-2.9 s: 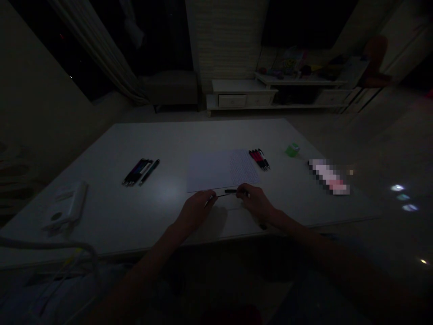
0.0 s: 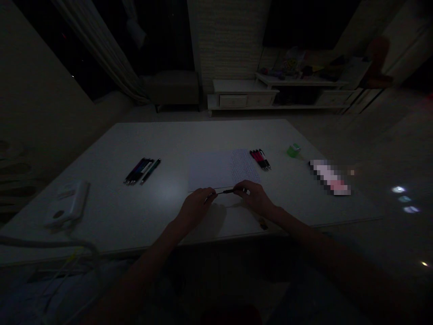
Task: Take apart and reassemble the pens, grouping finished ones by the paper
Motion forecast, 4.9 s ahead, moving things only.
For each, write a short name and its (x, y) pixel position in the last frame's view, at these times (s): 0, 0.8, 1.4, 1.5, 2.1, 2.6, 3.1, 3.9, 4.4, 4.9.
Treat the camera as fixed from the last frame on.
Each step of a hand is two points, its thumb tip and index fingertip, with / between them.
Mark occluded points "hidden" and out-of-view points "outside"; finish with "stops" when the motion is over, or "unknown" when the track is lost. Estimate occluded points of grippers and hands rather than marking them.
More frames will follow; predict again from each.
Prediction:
black and white click pen: (220, 193) (221, 195) (221, 194) (221, 193) (222, 194) (222, 194) (223, 195) (223, 190) (222, 181) (252, 159)
left hand: (216, 197)/(216, 197) (220, 201)/(221, 197) (220, 199)/(220, 195) (219, 199)/(220, 195) (221, 199)/(221, 195) (220, 200)/(221, 195) (221, 200)/(222, 195) (221, 197)/(222, 192) (221, 189)/(221, 197) (221, 194)/(224, 188)
right hand: (236, 193)/(234, 191) (228, 191)/(230, 199) (232, 186)/(237, 201) (230, 189)/(235, 200) (231, 188)/(236, 201) (232, 186)/(237, 201) (229, 189)/(236, 202) (228, 185)/(238, 198) (234, 187)/(233, 176) (247, 162)/(243, 163)

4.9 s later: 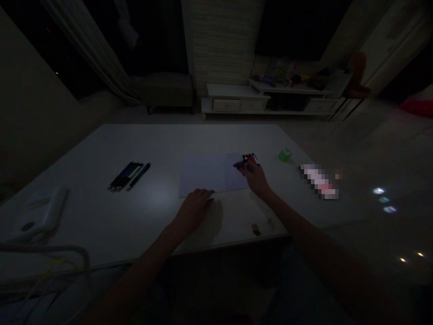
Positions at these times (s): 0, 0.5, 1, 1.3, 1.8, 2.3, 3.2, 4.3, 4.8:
black and white click pen: (245, 163) (254, 171) (249, 174) (238, 171) (242, 175) (240, 175) (261, 155) (256, 160) (256, 160)
left hand: (214, 200)/(217, 193) (213, 205)/(217, 197) (212, 205)/(218, 198) (211, 206)/(217, 198) (212, 205)/(217, 198) (212, 206)/(217, 198) (211, 204)/(216, 198) (198, 188)/(201, 183) unknown
right hand: (240, 167)/(237, 168) (263, 155)/(261, 171) (253, 155)/(251, 168) (237, 164)/(233, 173) (231, 177)/(230, 180) (230, 178)/(230, 182) (259, 160)/(260, 148) (261, 164)/(258, 164) (264, 163)/(263, 163)

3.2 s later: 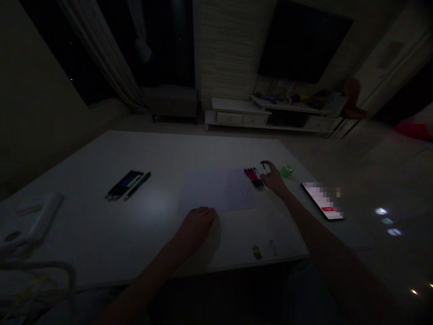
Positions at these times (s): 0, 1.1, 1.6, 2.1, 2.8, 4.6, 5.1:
black pen with white barrel: (133, 181) (133, 181) (133, 181) (147, 168) (210, 202) (222, 207) (220, 204)
left hand: (210, 219)/(216, 213) (198, 202)/(202, 196) unknown
right hand: (261, 176)/(263, 163) (262, 179)/(260, 178) (266, 179)/(264, 178) (265, 171)/(263, 172) (219, 209)/(215, 212) unknown

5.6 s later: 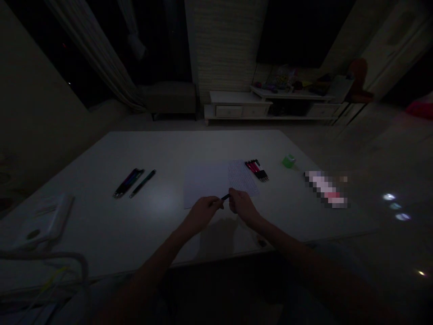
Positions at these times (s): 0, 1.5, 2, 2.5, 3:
left hand: (221, 201)/(221, 209) (216, 203)/(215, 205) (214, 201)/(218, 197) stops

